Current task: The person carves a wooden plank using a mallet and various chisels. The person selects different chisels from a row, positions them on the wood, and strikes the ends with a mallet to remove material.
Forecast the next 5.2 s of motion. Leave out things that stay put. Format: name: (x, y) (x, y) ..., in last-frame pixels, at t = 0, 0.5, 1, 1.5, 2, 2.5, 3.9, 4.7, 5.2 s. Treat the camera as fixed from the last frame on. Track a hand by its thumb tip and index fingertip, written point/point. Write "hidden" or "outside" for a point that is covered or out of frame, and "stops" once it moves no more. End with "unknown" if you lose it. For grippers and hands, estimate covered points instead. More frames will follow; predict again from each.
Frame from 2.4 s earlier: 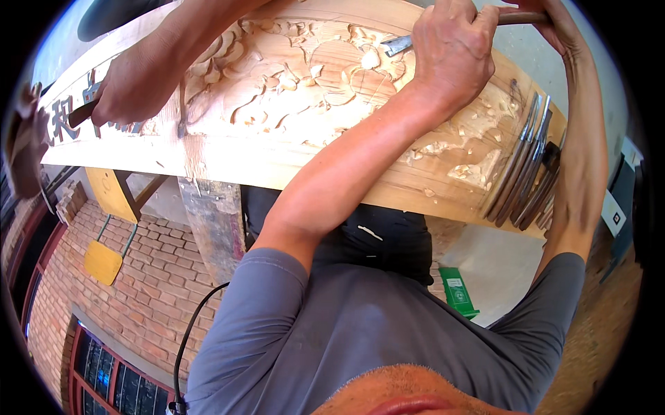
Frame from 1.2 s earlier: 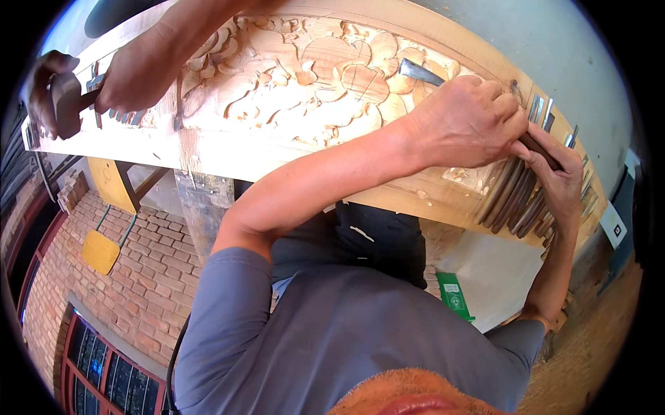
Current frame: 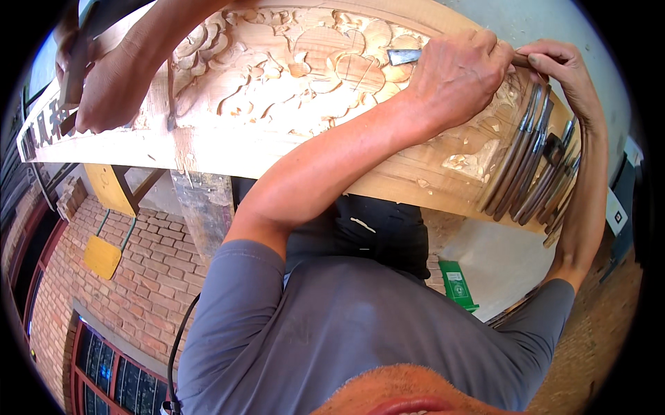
flared steel chisel with dark wooden handle: (473, 57) (484, 53) (481, 55) (498, 82) (489, 64) (485, 62) (465, 110) (461, 112) (459, 106)
left hand: (498, 71)/(494, 62) (510, 65)/(497, 56) (509, 71)/(496, 62) (517, 94)/(517, 85) (511, 77)/(504, 69) (507, 78)/(499, 67) (514, 176)/(485, 133) (515, 176)/(484, 136) (515, 159)/(479, 126)

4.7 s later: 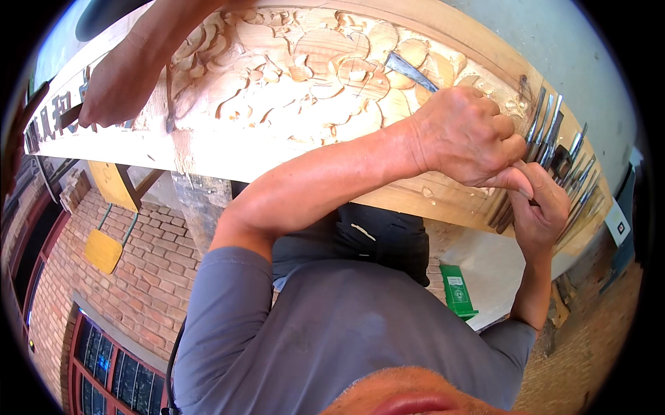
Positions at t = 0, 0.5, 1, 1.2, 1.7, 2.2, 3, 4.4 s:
flared steel chisel with dark wooden handle: (468, 120) (466, 114) (468, 111) (464, 108) (466, 103) (471, 104) (470, 91) (465, 89)
left hand: (521, 190)/(490, 146) (522, 172)/(486, 136) (524, 160)/(487, 131) (522, 151)/(482, 128) (523, 151)/(485, 127) (527, 169)/(492, 134) (535, 136)/(498, 112) (541, 151)/(509, 107)
right hand: (508, 176)/(514, 155) (506, 166)/(511, 155) (508, 160)/(512, 155) (506, 155)/(510, 154) (509, 151)/(514, 150) (513, 161)/(510, 148) (522, 138)/(522, 130) (520, 134)/(517, 118)

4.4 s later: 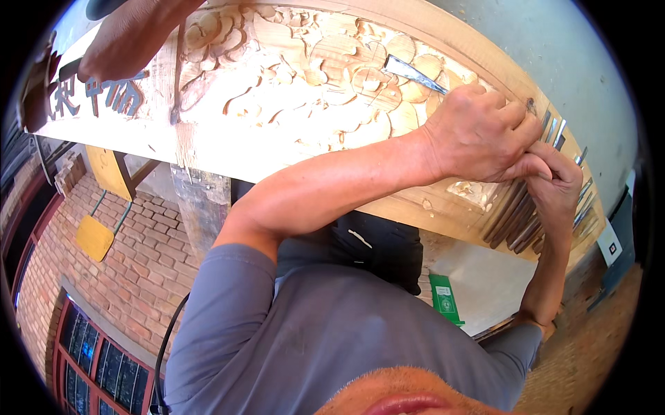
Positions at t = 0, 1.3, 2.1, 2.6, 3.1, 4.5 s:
flared steel chisel with dark wooden handle: (473, 109) (500, 117) (498, 163) (554, 234) (570, 215) (610, 253)
left hand: (541, 175)/(515, 131) (408, 220)/(412, 197) (403, 247)/(408, 240) (420, 167)/(416, 131) (417, 174)/(416, 162) (373, 170)/(376, 155)
right hand: (521, 157)/(521, 141) (480, 166)/(494, 147) (484, 207)/(496, 184) (543, 266)/(551, 251) (579, 254)/(579, 239) (595, 245)/(608, 235)

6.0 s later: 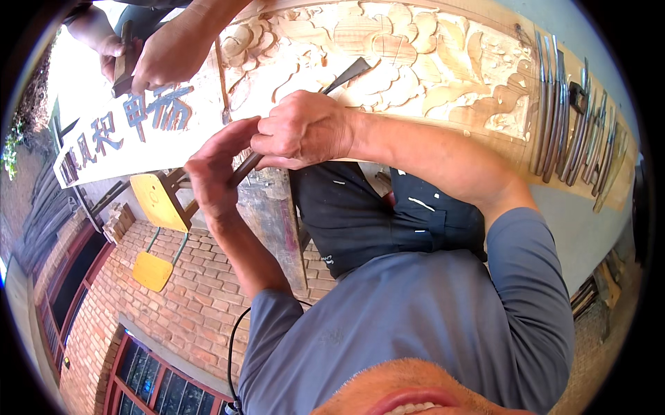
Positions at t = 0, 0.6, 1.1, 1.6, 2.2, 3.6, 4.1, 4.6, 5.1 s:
flared steel chisel with dark wooden handle: (294, 116) (292, 121) (289, 116) (289, 112) (299, 122) (288, 93) (283, 112) (277, 102) (273, 91)
left hand: (174, 172)/(238, 123) (164, 204)/(233, 125) (142, 205)/(204, 124) (154, 180)/(230, 114) (180, 175)/(250, 137) (168, 129)/(224, 106) (167, 172)/(221, 132) (179, 151)/(223, 118) (171, 130)/(215, 109)
right hand: (269, 166)/(277, 147) (268, 166)/(276, 142) (264, 159)/(274, 134) (265, 152)/(274, 130) (270, 175)/(281, 151) (246, 138)/(255, 119) (248, 150)/(262, 138) (243, 148)/(255, 129) (237, 132)/(240, 112)

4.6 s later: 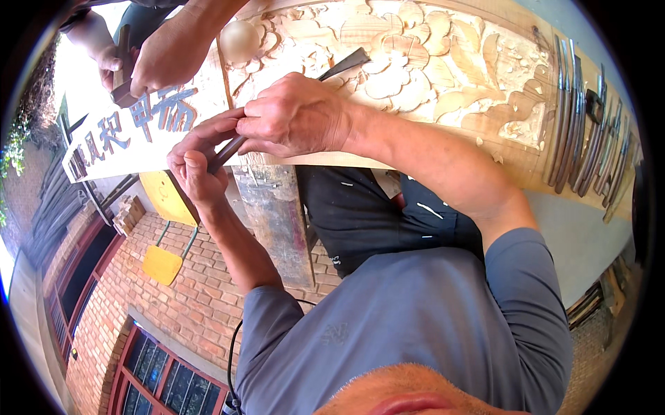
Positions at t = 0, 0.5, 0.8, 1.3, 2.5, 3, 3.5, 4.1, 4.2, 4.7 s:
flared steel chisel with dark wooden handle: (283, 106) (278, 95) (283, 93) (283, 88) (435, 240) (489, 203) (458, 191) (510, 266) (578, 285) (632, 177)
left hand: (182, 160)/(227, 122) (172, 139)/(219, 113) (183, 119)/(226, 111) (137, 156)/(205, 109) (437, 110)/(413, 68) (435, 126)/(430, 115) (459, 195)/(458, 188) (471, 227)/(489, 222) (490, 213)/(504, 207) (534, 164)/(544, 137)
right hand: (248, 153)/(259, 134) (241, 137)/(244, 117) (253, 126)/(260, 109) (252, 123)/(252, 105) (418, 241)/(428, 225) (476, 199)/(491, 188) (457, 198)/(469, 184) (493, 266)/(503, 263) (568, 259)/(575, 254) unknown

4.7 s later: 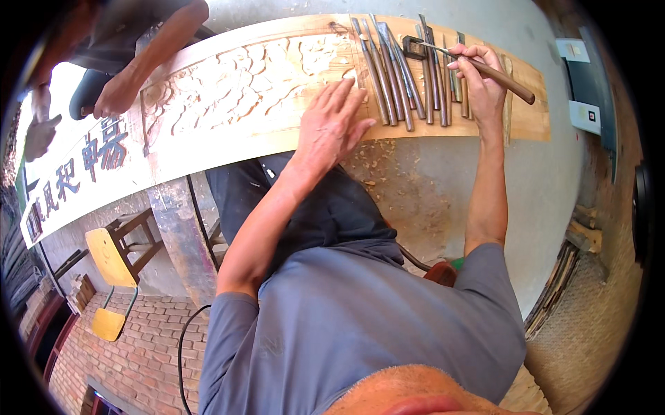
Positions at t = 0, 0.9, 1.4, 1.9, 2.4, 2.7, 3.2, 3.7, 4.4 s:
flared steel chisel with dark wooden handle: (476, 65) (348, 121) (294, 146) (299, 129) (295, 127) (283, 118) (281, 121) (281, 116) (259, 96)
club-shaped wooden mallet: (507, 95) (507, 95) (507, 95) (517, 97) (529, 97) (515, 104) (437, 87) (394, 100) (319, 101)
left hand: (366, 115)/(359, 89) (333, 120)/(338, 95) (289, 139)/(287, 130) (311, 124)/(299, 119) (317, 116)/(287, 125) (304, 103)/(272, 117) (304, 104)/(270, 119) (301, 99)/(270, 115) (270, 72)/(251, 99)
right hand: (463, 59)/(466, 51) (390, 111)/(387, 97) (432, 75)/(442, 86) (514, 103)/(526, 108) (521, 95)/(525, 106) (526, 84)/(519, 80) (465, 76)/(449, 61) (415, 114)/(408, 69) (340, 123)/(365, 71)

